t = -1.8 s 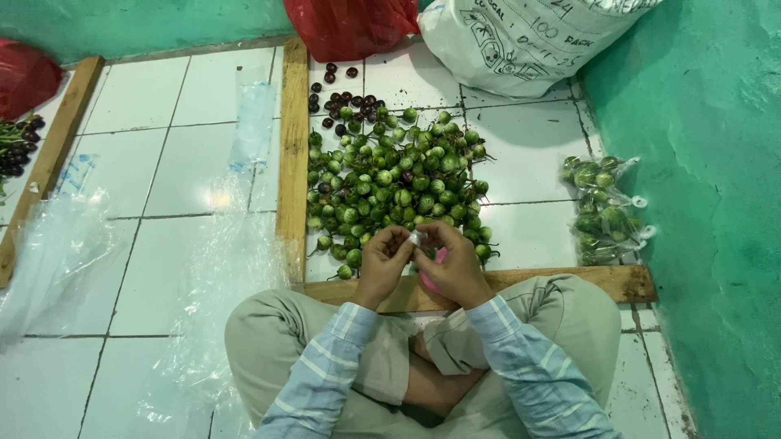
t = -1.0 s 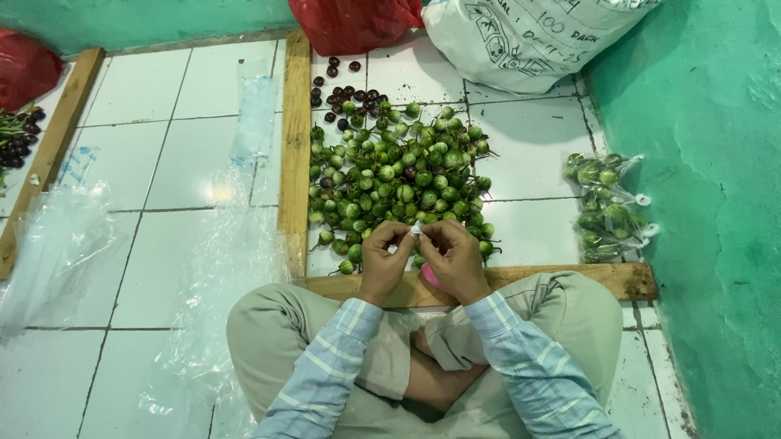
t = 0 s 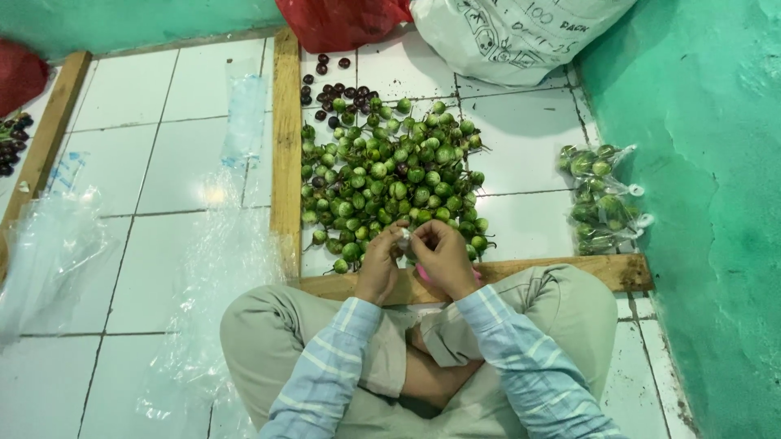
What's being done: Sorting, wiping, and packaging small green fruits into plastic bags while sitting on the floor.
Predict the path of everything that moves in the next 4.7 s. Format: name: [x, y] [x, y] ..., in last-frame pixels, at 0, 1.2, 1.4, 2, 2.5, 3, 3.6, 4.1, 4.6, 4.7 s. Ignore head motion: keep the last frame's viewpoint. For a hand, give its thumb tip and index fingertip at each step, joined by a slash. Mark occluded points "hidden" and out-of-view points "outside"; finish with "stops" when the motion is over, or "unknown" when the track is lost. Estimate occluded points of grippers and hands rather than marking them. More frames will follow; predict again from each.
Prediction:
clear plastic bag of green fruits: [404, 248] [451, 229] [498, 218] [557, 188] [575, 186] stops
pink cloth: [426, 276] [426, 276] [426, 276] [426, 276] [426, 276] [450, 268] [434, 260] [436, 250] [451, 227] [456, 232]
small green fruit with stem: hidden hidden hidden hidden hidden [487, 207] [437, 256] hidden hidden hidden
left hand: [403, 230]/[405, 237] [455, 221]/[460, 206] [506, 231]/[500, 206] [551, 191]/[533, 177] [549, 211]/[550, 201] [458, 287]/[439, 263] [421, 249]/[426, 257] [443, 254]/[433, 251] [461, 268]/[455, 264] [449, 253]/[449, 250]
right hand: [411, 240]/[413, 240] [469, 215]/[468, 222] [537, 188]/[538, 192] [596, 179]/[588, 182] [593, 178]/[598, 172] [482, 209]/[483, 203] [432, 255]/[436, 255] [443, 245]/[442, 248] [445, 220]/[436, 236] [459, 227]/[447, 234]

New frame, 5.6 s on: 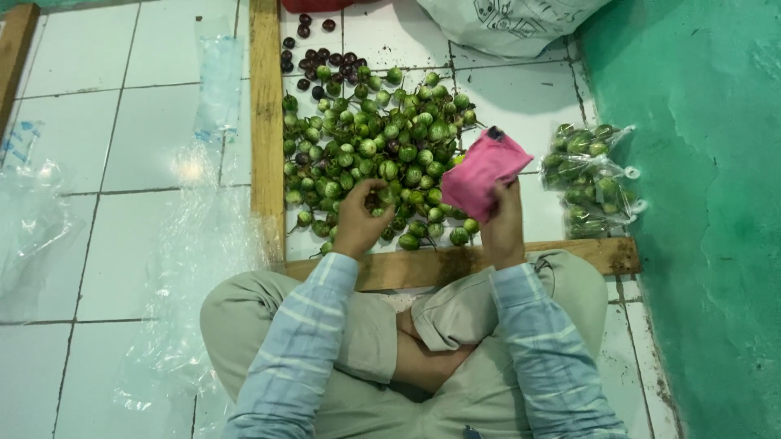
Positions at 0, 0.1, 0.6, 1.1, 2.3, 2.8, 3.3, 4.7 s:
pink cloth: [483, 174] [445, 181] [432, 205] [436, 212] [461, 195] [445, 205] [432, 214] [442, 210]
small green fruit with stem: [379, 207] [394, 194] hidden hidden [414, 207] [413, 208] [413, 209] [416, 220]
left hand: [390, 206]/[384, 185] [406, 212]/[393, 180] [421, 238]/[412, 183] [413, 224]/[421, 193] [401, 213]/[405, 217] [412, 219]/[414, 225] [412, 223]/[413, 231] [425, 232]/[415, 210]
right hand: [493, 174]/[498, 156] [437, 200]/[462, 161] [425, 201]/[421, 198] [443, 198]/[437, 209] [472, 177]/[448, 176] [443, 191]/[441, 213] [425, 210]/[428, 213] [453, 193]/[438, 207]

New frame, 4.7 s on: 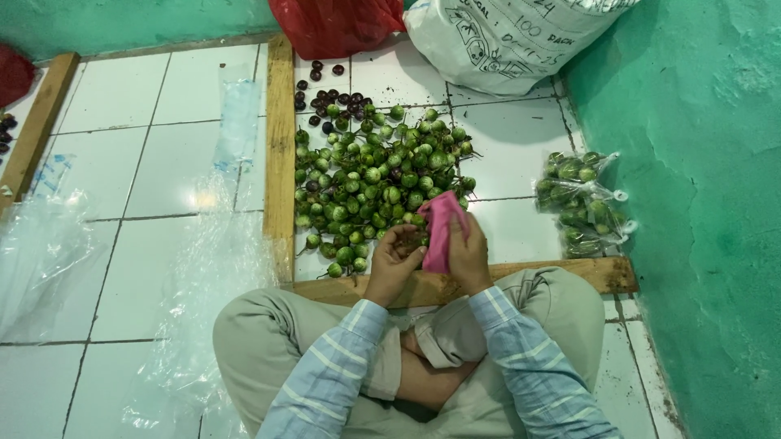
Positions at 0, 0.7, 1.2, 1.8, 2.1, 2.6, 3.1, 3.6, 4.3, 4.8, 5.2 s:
pink cloth: [442, 228] [449, 229] [417, 237] [412, 247] [420, 241] [420, 249] [476, 215] [487, 210] [502, 206] stops
small green fruit with stem: [417, 238] [414, 258] [410, 253] [406, 248] [404, 245] [401, 264] [399, 281] [401, 293] stops
left hand: [426, 249]/[416, 228] [430, 266]/[425, 241] [405, 237]/[410, 235] [401, 236]/[403, 240] [400, 232]/[403, 237] [411, 235]/[412, 237] [396, 266]/[396, 268] [403, 272]/[394, 276] [439, 263]/[442, 245] [471, 279]/[464, 269] [461, 249]/[460, 250]
right hand: [451, 211]/[438, 224] [442, 214]/[442, 218] [411, 241]/[421, 227] [401, 247]/[408, 227] [420, 235]/[416, 242] [421, 234]/[420, 241] [486, 201]/[482, 219] [495, 196]/[491, 214] [511, 192]/[506, 205] stops

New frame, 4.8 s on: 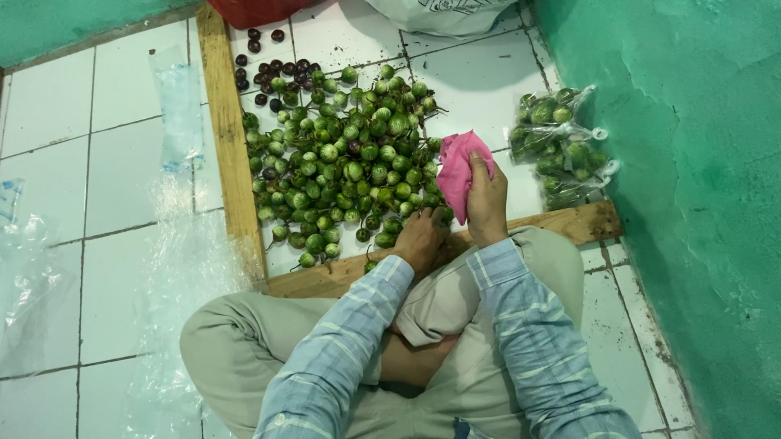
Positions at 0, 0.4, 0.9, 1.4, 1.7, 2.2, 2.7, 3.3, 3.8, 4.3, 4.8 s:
pink cloth: [461, 171] [460, 171] [391, 198] [410, 182] [384, 211] [373, 208] [370, 223] [371, 243] [377, 255] [407, 233] [385, 213]
small green fruit with stem: [443, 216] [427, 213] [406, 210] [381, 207] [376, 213] [367, 225] [359, 236] hidden hidden [387, 254] [372, 265]
left hand: [447, 247]/[439, 237] [433, 218]/[431, 218] [383, 196]/[383, 193] [368, 204]/[371, 199] [380, 210]/[382, 204] [376, 213]/[373, 208] [361, 215]/[363, 218] [363, 227]/[362, 224] [376, 254]/[377, 228] [385, 249]/[374, 235] [355, 267]/[349, 265]
right hand: [471, 152]/[467, 166] [468, 154]/[465, 165] [382, 196]/[391, 179] [419, 164]/[411, 158] [382, 198]/[380, 197] [363, 223]/[372, 193] [372, 220]/[371, 213] [360, 244]/[369, 233] [370, 245]/[379, 250] [402, 222]/[405, 232] [373, 198]/[380, 208]

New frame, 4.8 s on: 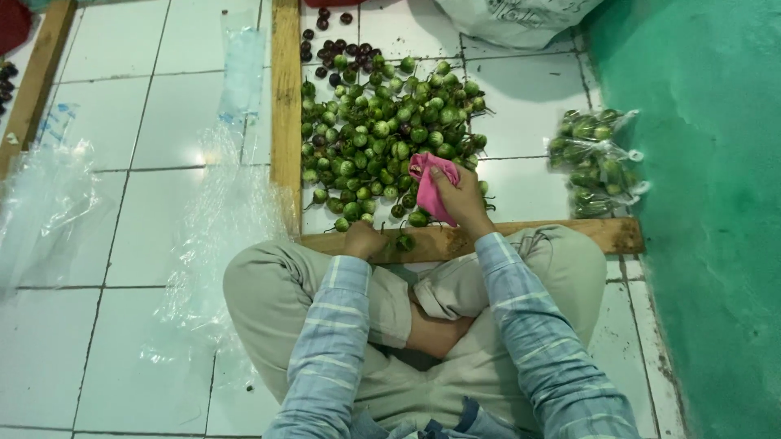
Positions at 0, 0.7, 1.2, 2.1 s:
pink cloth: [433, 184] [469, 158] [475, 159] [407, 156]
small green fruit with stem: [408, 233] [385, 246] stops
small green fruit with stem: hidden [392, 189] [391, 191] [396, 172]
left hand: [384, 240]/[376, 238] [388, 230]/[378, 238] [400, 209]/[395, 202] [397, 174]/[401, 172]
right hand: [425, 168]/[429, 179] [471, 134]/[463, 139] [475, 137]/[473, 143] [400, 153]/[402, 156]

